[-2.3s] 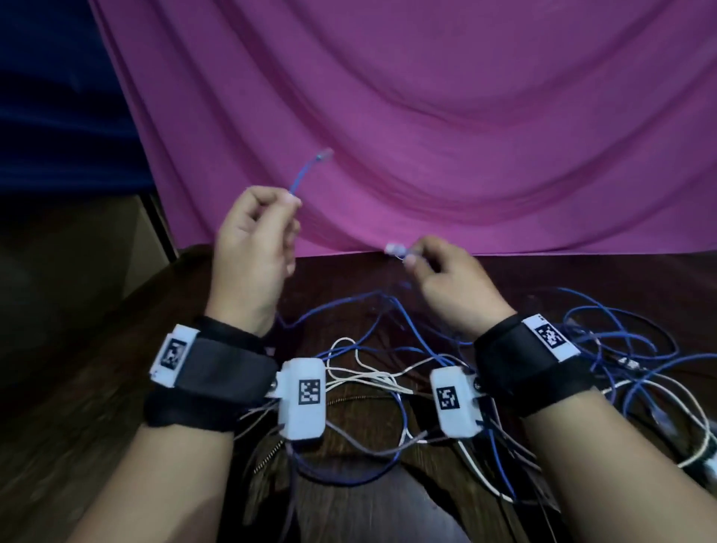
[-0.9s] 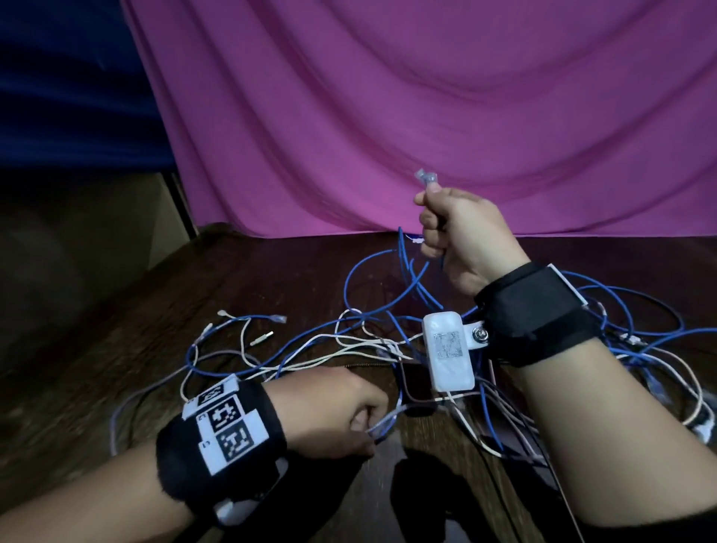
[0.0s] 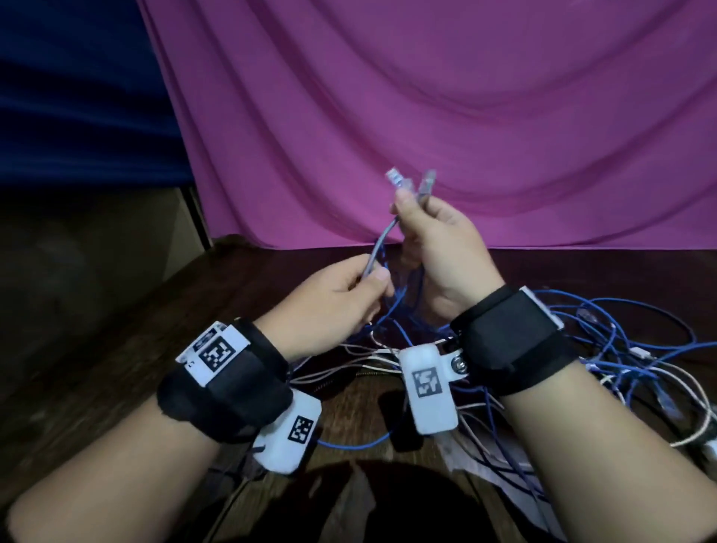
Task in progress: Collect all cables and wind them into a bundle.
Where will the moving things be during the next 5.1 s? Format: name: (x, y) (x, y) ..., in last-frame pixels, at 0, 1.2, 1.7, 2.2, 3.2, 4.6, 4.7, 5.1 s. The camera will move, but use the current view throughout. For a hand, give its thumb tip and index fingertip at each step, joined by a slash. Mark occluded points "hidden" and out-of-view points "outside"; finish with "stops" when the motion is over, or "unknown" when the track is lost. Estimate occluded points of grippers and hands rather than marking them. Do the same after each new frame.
bunch of mostly blue cables: (406, 252) (453, 264) (450, 255) (406, 163) outside (525, 29) outside outside
grey ethernet cable: (375, 252) (359, 412) (381, 406) (357, 358) (429, 78) (409, 43) outside outside
left hand: (386, 270)/(385, 296) (243, 289)/(256, 292) (333, 330)/(340, 322) (440, 193)/(397, 129) (365, 184)/(362, 185) (416, 110)/(418, 138) (420, 150)/(421, 176) (378, 141)/(387, 166)
right hand: (400, 192)/(396, 209) (473, 175)/(466, 193) (468, 168)/(461, 189) (394, 9)/(390, 37) outside outside outside outside

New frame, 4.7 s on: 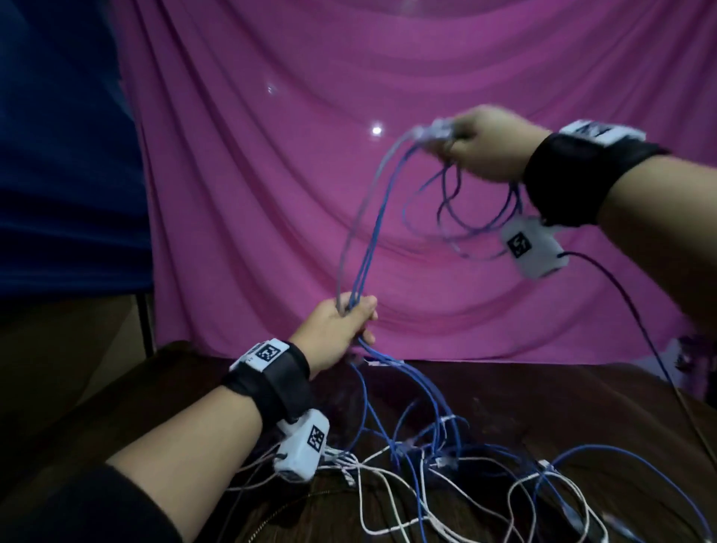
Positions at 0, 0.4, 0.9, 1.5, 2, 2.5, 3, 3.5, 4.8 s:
bunch of mostly blue cables: (450, 196) (517, 198) (435, 310) (457, 286) (499, 285) (574, 379) (521, 414) (577, 381) (562, 386)
grey ethernet cable: (364, 207) (382, 186) (503, 408) (508, 397) (631, 359) (547, 374) (484, 385) (492, 386) (503, 403)
white USB cable: hidden hidden hidden hidden (470, 538) (470, 538) (470, 538) (470, 538) (455, 497)
left hand: (371, 299)/(372, 317) (339, 285)/(346, 305) (363, 291)/(366, 300) (348, 319)/(351, 342) (382, 368)/(378, 376) (370, 415)/(365, 422) (473, 421)/(465, 422) (424, 497)/(402, 421) (419, 532)/(431, 510)
right hand: (423, 143)/(446, 159) (490, 161)/(528, 178) (381, 286)/(369, 259) (435, 216)/(459, 233) (489, 220)/(510, 236) (526, 312)/(531, 308) (519, 462)/(524, 447) (547, 318)/(554, 320) (534, 333)/(541, 334)

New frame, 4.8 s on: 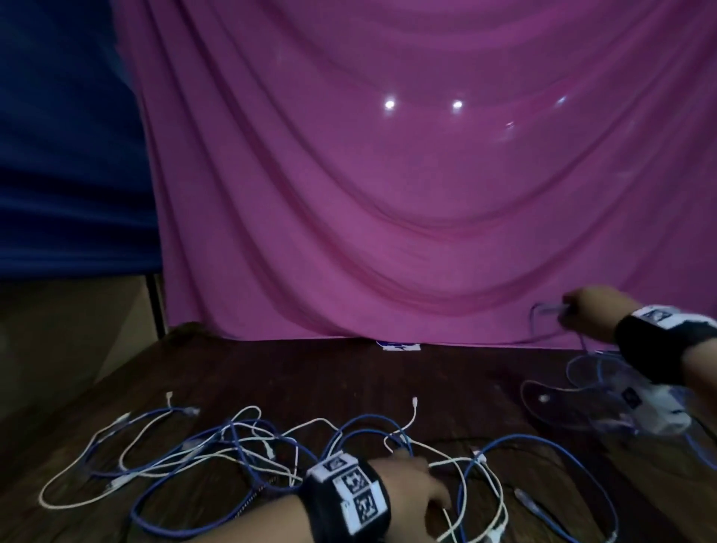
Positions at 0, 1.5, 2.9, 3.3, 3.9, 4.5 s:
bunch of mostly blue cables: (594, 375) (577, 427) (514, 432) (504, 418) (493, 389) (524, 386)
grey ethernet cable: (527, 392) (547, 398) (662, 460) (646, 454) (620, 444) (637, 456)
black cable: outside outside outside (548, 466) (504, 499) (524, 518)
white USB cable: (476, 493) (435, 505) (435, 505) (435, 505) (435, 505) (425, 501)
left hand: (436, 528)/(449, 503) (458, 388)/(458, 395) unknown
right hand: (564, 318)/(572, 319) (535, 345)/(558, 361) (471, 373)/(478, 385) (478, 351)/(466, 347) (437, 400)/(432, 394) (456, 375)/(458, 368)

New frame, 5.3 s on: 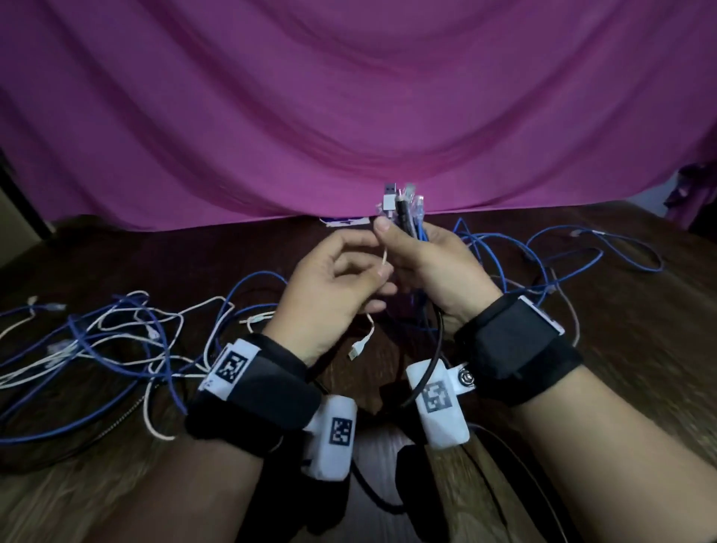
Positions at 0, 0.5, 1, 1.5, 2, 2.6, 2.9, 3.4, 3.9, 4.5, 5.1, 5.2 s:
bunch of mostly blue cables: (459, 246) (465, 249) (475, 241) (441, 258) (405, 72) (368, 106) (394, 160) (375, 97) outside (387, 128) (375, 187) (385, 120)
grey ethernet cable: (569, 308) hidden hidden hidden (415, 276) (351, 304) (337, 437) (314, 389) hidden hidden hidden hidden
black cable: (428, 375) (425, 415) (434, 408) (420, 390) (407, 66) hidden hidden hidden hidden hidden hidden hidden
white USB cable: (384, 257) (387, 330) (387, 344) (388, 229) (388, 57) (416, 83) (421, 190) (485, 207) hidden hidden hidden hidden
white multi-head USB cable: (106, 336) (106, 336) (106, 336) (106, 336) hidden hidden hidden hidden (313, 350) (258, 381) stops
left hand: (385, 267)/(381, 244) (377, 339)/(364, 334) (354, 261)/(365, 269) (435, 245)/(365, 149) (365, 180)/(387, 167) (305, 150)/(318, 163) (316, 136)/(334, 154) (319, 146)/(304, 155) (268, 174)/(263, 192) (254, 184)/(243, 204) (281, 165)/(272, 173) (270, 172)/(255, 176)
right hand: (378, 221)/(378, 239) (394, 214)/(395, 246) (394, 225)/(393, 242) (410, 164)/(403, 209) outside outside/(424, 8) (319, 102)/(329, 46) (379, 97)/(441, 97) outside outside/(381, 9) (345, 117)/(381, 126) (359, 50)/(391, 52)

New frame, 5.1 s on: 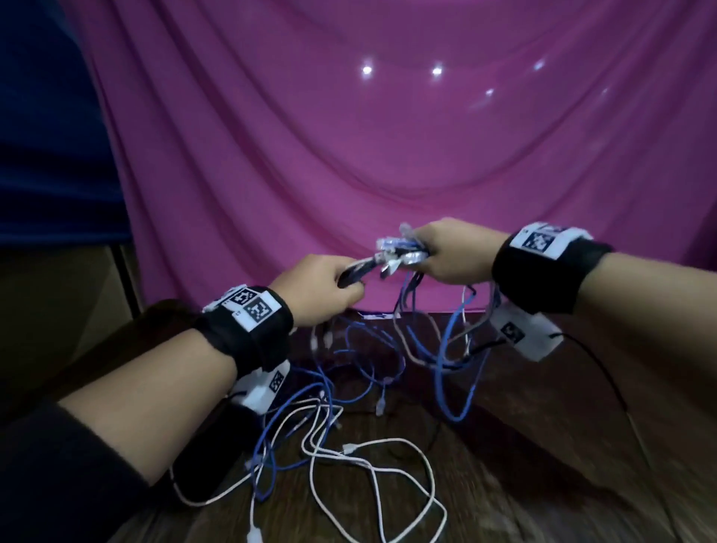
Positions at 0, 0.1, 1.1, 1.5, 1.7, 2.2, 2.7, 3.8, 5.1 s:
bunch of mostly blue cables: (420, 302) (427, 262) (581, 213) (508, 289) (463, 302) (595, 234) (598, 320) (503, 366) (477, 373)
white multi-head USB cable: (364, 470) (364, 470) (364, 470) (364, 470) (364, 470) (364, 470) (364, 470) (266, 508) (265, 517)
blue ethernet cable: hidden hidden (202, 493) (202, 493) (202, 493) (202, 493) (202, 493) (202, 493) (274, 424)
left hand: (362, 287)/(353, 290) (353, 290)/(341, 291) (263, 323)/(259, 339) (278, 265)/(278, 285) (331, 241)/(324, 263) (454, 226)/(454, 240) (423, 320)/(408, 342) (245, 390)/(236, 399) (242, 458)/(263, 488)
right hand: (401, 259)/(424, 265) (413, 226)/(430, 222) (655, 151)/(670, 176) (532, 246)/(556, 258) (469, 259)/(496, 268) (646, 200)/(669, 204) (643, 251)/(669, 262) (375, 423)/(410, 440) (300, 355)/(303, 370)

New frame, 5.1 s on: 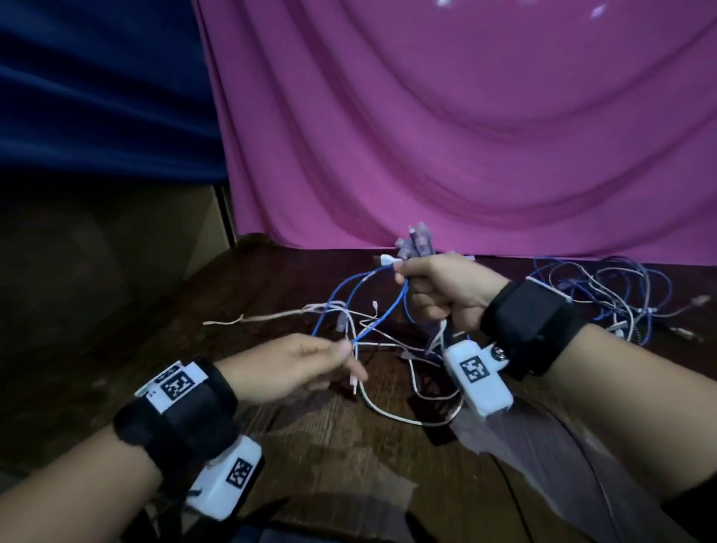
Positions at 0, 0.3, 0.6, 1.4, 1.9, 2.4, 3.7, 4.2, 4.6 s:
bunch of mostly blue cables: (583, 291) (547, 286) (565, 289) (497, 290) (616, 291) (524, 312) (652, 271) (575, 303) (533, 315)
white multi-head USB cable: (387, 369) (387, 369) (387, 369) (387, 369) (387, 369) (387, 369) (387, 369) (407, 358) (390, 361)
blue ethernet cable: (381, 317) (383, 353) (405, 432) (455, 271) (417, 270) (395, 367) (527, 253) (492, 352) (461, 379)
left hand: (353, 341)/(366, 371) (326, 325)/(323, 337) (353, 254)/(383, 294) (439, 310)/(420, 326) (271, 274)/(275, 290) (442, 194)/(436, 229) (399, 288)/(395, 295) (309, 392)/(334, 402) (328, 386)/(324, 386)
right hand: (396, 269)/(400, 280) (438, 275)/(445, 288) (419, 303)/(429, 319) (488, 186)/(481, 219) outside (437, 248)/(449, 259) (696, 111)/(716, 133) (536, 220)/(543, 242) (502, 265)/(513, 273)

